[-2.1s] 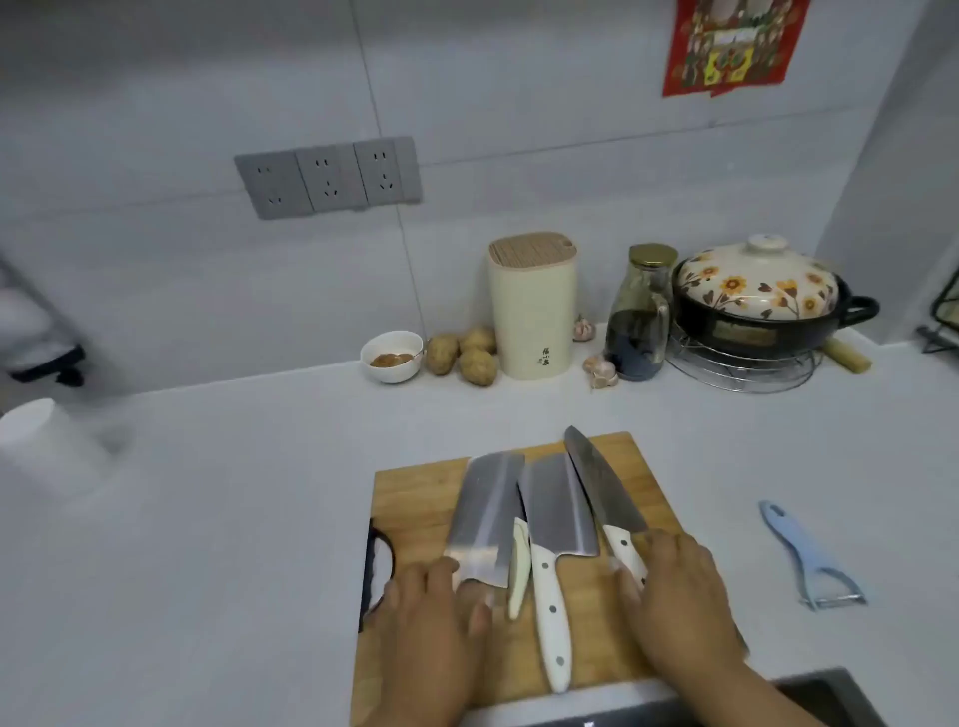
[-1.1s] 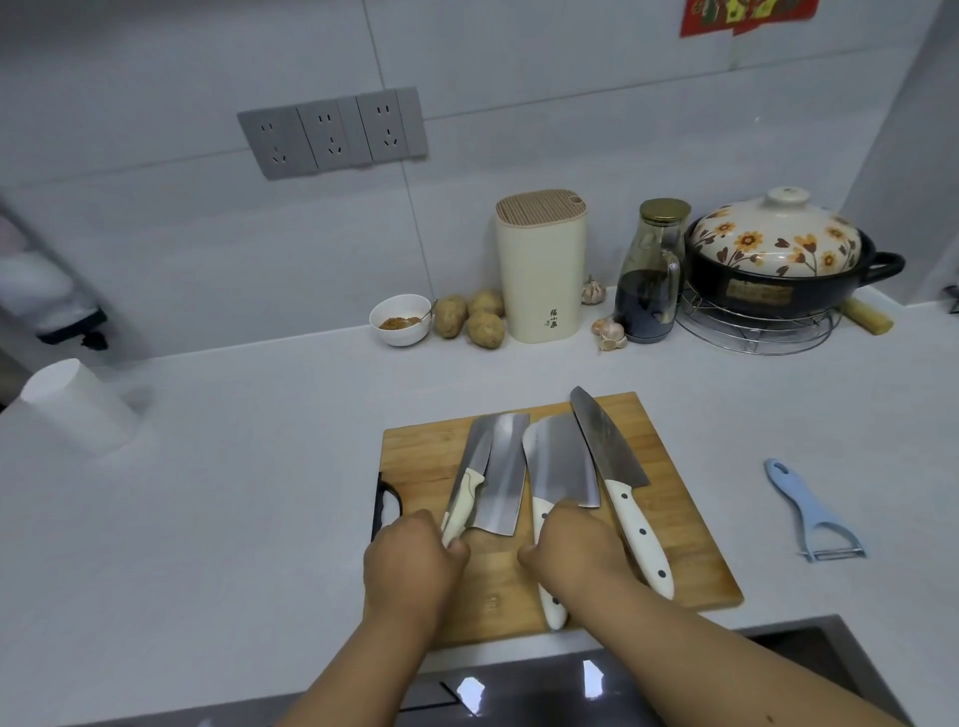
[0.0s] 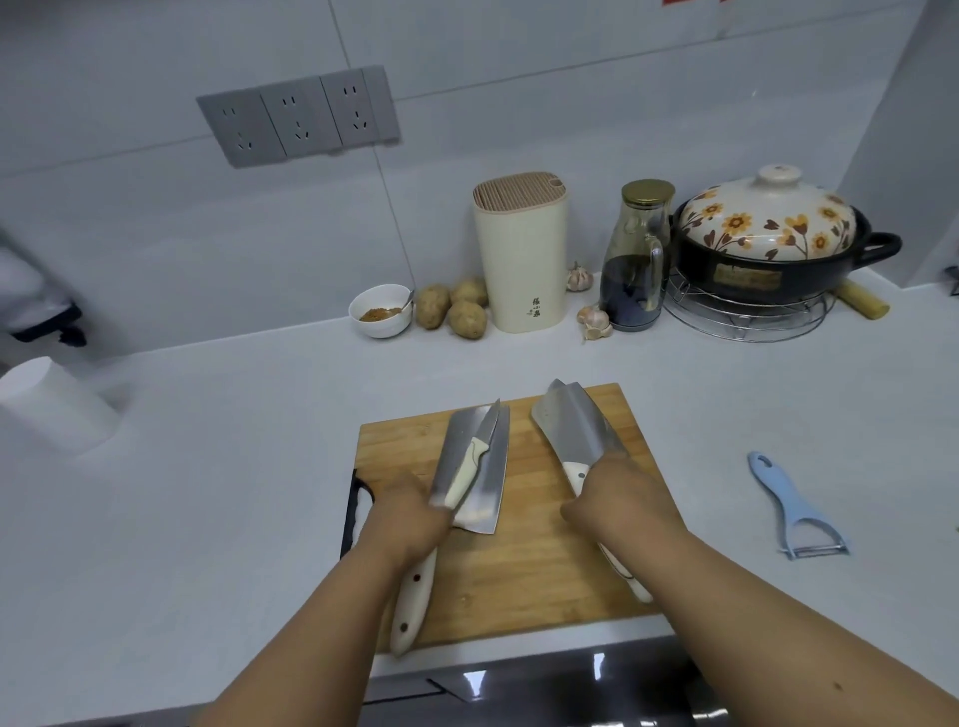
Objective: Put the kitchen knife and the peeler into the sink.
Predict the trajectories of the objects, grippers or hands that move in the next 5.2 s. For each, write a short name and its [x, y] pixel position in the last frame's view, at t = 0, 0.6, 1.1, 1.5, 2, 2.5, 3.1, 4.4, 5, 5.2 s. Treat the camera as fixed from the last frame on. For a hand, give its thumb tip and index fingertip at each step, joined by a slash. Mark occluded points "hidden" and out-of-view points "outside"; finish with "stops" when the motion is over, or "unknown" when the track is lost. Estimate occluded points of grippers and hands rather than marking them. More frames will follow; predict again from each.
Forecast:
cleaver and paring knife with white handles: [462, 495] [454, 498] [452, 493] [539, 451] outside hidden hidden outside outside outside
cleaver and chef's knife with white handles: [587, 457] [589, 458] [581, 467] [687, 461] outside hidden hidden outside hidden hidden
left hand: [444, 502]/[431, 506] [429, 526]/[409, 528] [437, 520]/[420, 529] [523, 482]/[506, 472] outside unknown
right hand: [577, 505]/[605, 477] [602, 513]/[605, 491] [589, 533]/[604, 509] [670, 539]/[689, 525] outside unknown

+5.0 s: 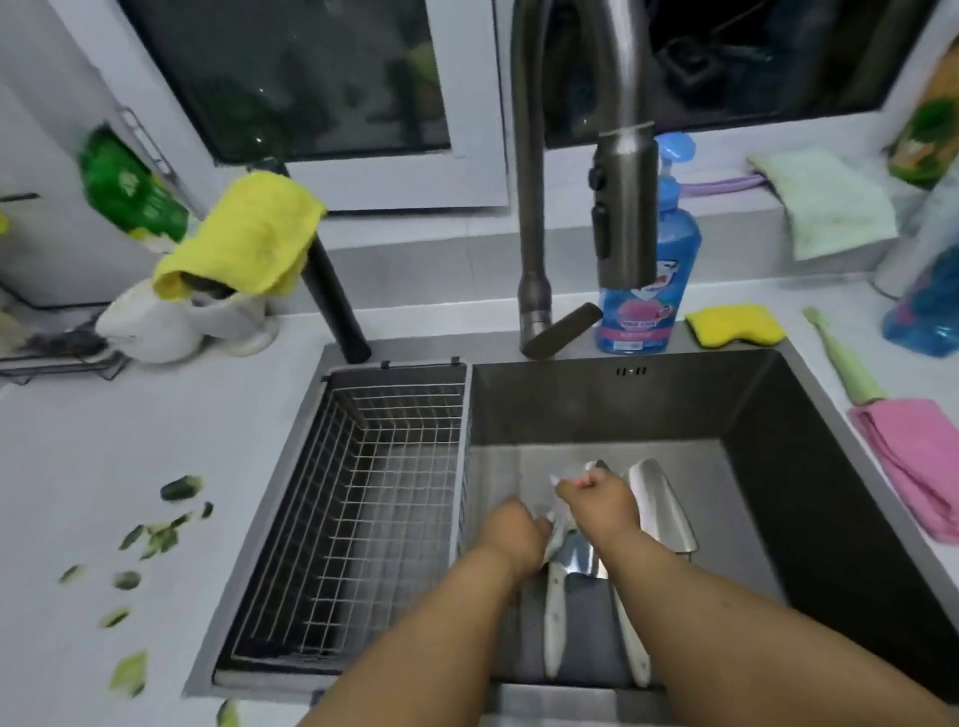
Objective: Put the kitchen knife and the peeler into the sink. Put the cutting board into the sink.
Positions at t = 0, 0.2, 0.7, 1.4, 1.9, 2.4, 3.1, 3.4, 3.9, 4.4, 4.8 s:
light blue peeler: outside outside outside [7, 619] [523, 420] [575, 544] hidden hidden hidden hidden hidden
left hand: [543, 514]/[525, 522] [476, 501]/[474, 517] outside outside [316, 494]/[343, 491] [446, 478]/[458, 477] [177, 572]/[202, 563] outside unknown
right hand: [552, 484]/[569, 497] [494, 443]/[504, 467] outside outside [523, 448]/[518, 458] [582, 533]/[589, 538] [263, 455]/[242, 451] outside outside outside outside

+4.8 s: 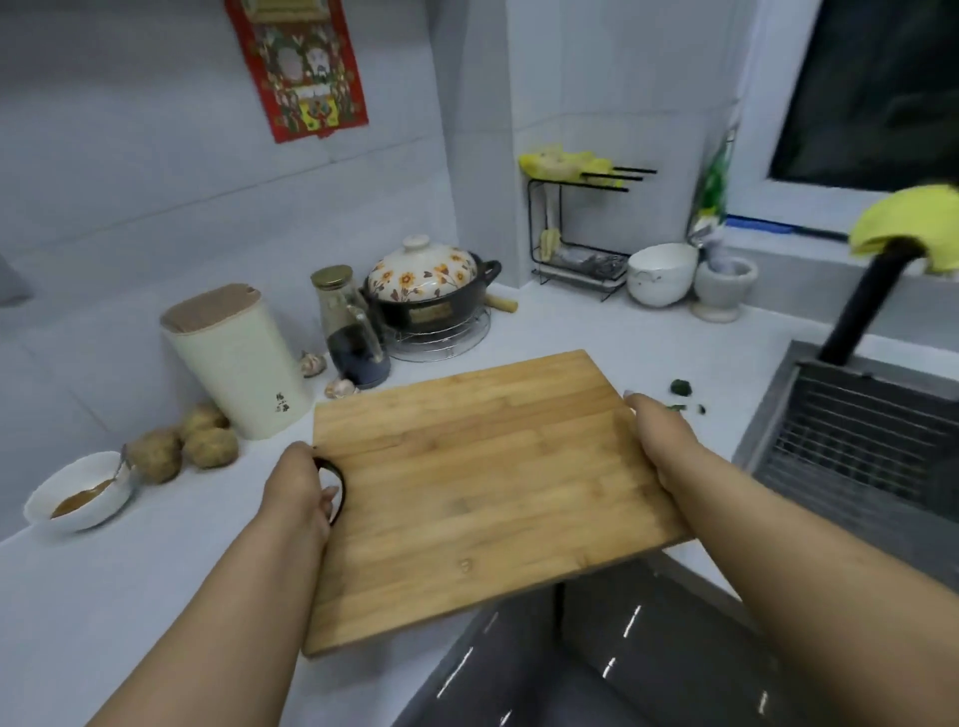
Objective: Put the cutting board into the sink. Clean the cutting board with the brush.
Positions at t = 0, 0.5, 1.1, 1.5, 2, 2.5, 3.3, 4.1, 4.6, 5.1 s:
wooden cutting board: [487, 487] [872, 497] outside outside outside outside outside stops
left hand: [314, 450]/[326, 453] [727, 380]/[732, 387] outside outside outside outside outside outside outside outside
right hand: [624, 387]/[622, 413] outside outside outside outside outside outside outside outside outside

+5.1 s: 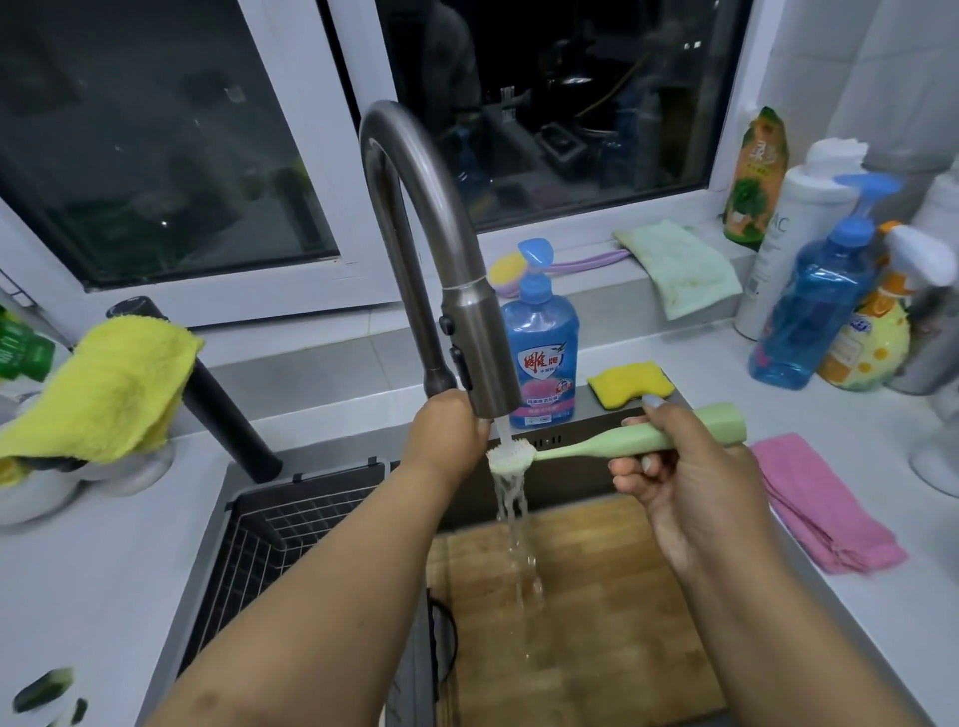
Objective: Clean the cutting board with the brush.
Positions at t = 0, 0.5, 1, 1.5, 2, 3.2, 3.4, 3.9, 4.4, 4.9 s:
wooden cutting board: [569, 615] [569, 615] [569, 615] [569, 615] [569, 615] [560, 618] [551, 620] [535, 632] [531, 629] [522, 629]
light green brush: [622, 441] [641, 309] [625, 294] [639, 308] [614, 518] [518, 633] [534, 580] [451, 569] [433, 547] [548, 561]
metal faucet lever: [487, 424] [466, 430] stops
left hand: [491, 414]/[485, 420] [499, 285]/[524, 236] [495, 281]/[527, 228] [489, 296]/[524, 241] [465, 562]/[464, 556] [439, 555]/[447, 579] [437, 562]/[442, 576] [417, 590]/[425, 573] [419, 591]/[429, 588] [419, 594]/[432, 598]
right hand: [645, 393]/[627, 416] [677, 288]/[650, 308] [662, 275]/[634, 292] [681, 297]/[654, 307] [663, 491]/[617, 505] [529, 671]/[512, 592] [535, 606]/[533, 543] [455, 593]/[457, 535] [437, 564]/[433, 522] [550, 577]/[550, 560]

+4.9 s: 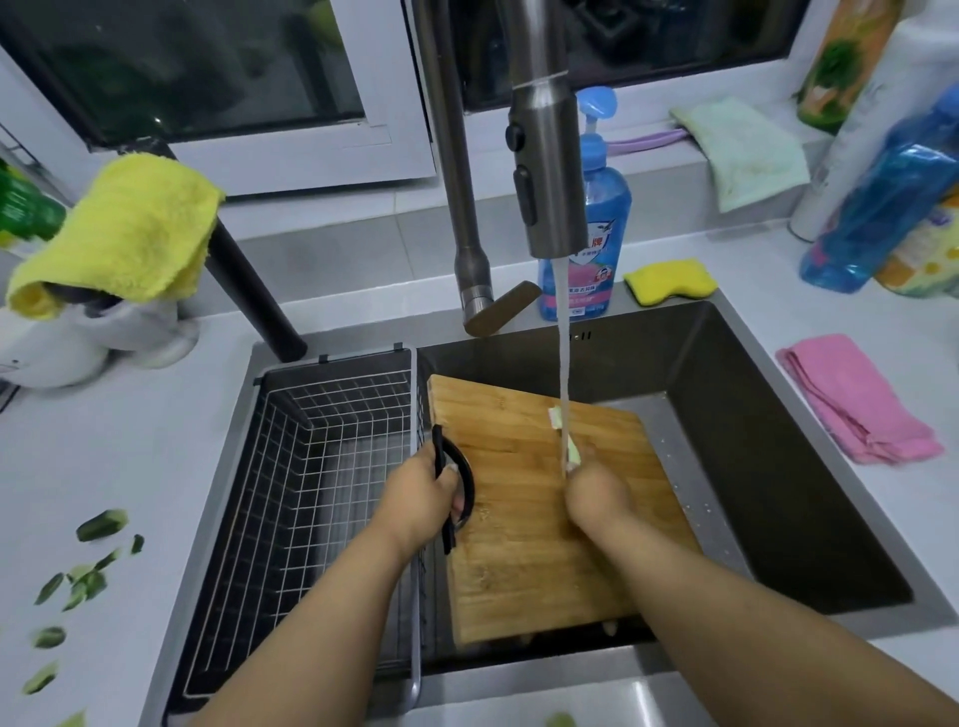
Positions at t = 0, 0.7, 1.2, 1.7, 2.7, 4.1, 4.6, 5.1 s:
wooden cutting board: [547, 502] [562, 487] [571, 475] [576, 469] [589, 459] [564, 467] [552, 462] [556, 463]
light green brush: [571, 450] [580, 485] [561, 505] [601, 483] [578, 497] [530, 473] [553, 447] [494, 432]
left hand: [448, 467]/[460, 471] [437, 435]/[438, 455] [449, 428]/[451, 450] [454, 417]/[456, 440] [467, 443]/[503, 476] [459, 450]/[457, 487] [456, 464]/[462, 498] [458, 470]/[464, 502]
right hand: [573, 462]/[573, 449] [586, 494]/[578, 486] [569, 513]/[551, 481] [603, 490]/[600, 477] [582, 503]/[560, 495] [546, 486]/[543, 460] [558, 460]/[563, 446] [500, 445]/[500, 409]

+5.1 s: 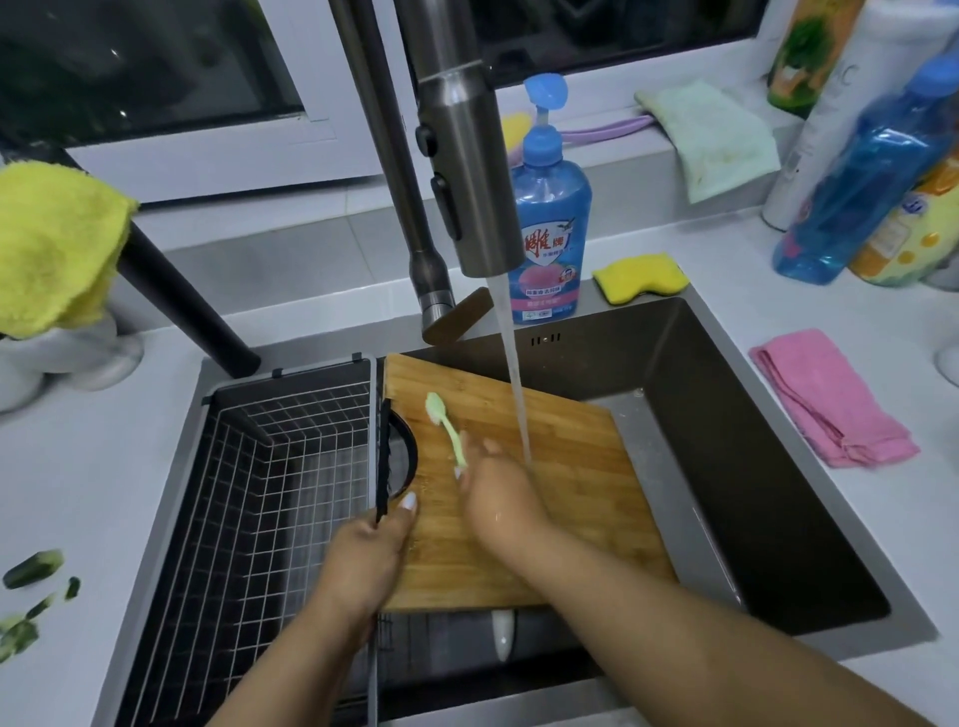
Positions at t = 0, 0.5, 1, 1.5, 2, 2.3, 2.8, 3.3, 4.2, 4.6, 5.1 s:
wooden cutting board: [512, 490] [510, 491] [508, 490] [519, 491] [515, 492] [521, 495] [538, 480] [546, 471] [544, 466] [544, 466] [535, 475]
light green brush: [457, 447] [505, 415] [547, 468] [484, 504] [556, 486] [537, 521] [621, 517] [565, 546] [636, 515] [662, 493] [520, 501]
left hand: [416, 494]/[425, 526] [418, 494]/[423, 525] [413, 494]/[420, 523] [414, 492]/[413, 519] [413, 493]/[417, 521] [417, 489]/[427, 513] [427, 467]/[444, 489] [435, 463]/[451, 483] [439, 452]/[456, 468] [437, 451]/[455, 468] [443, 465]/[444, 492]
right hand: [464, 461]/[464, 422] [515, 429]/[516, 419] [557, 482]/[556, 480] [488, 518]/[481, 487] [577, 509]/[568, 507] [551, 537]/[547, 527] [634, 535]/[624, 511] [586, 565]/[563, 525] [656, 548]/[650, 529] [682, 516]/[676, 516] [534, 514]/[525, 477]

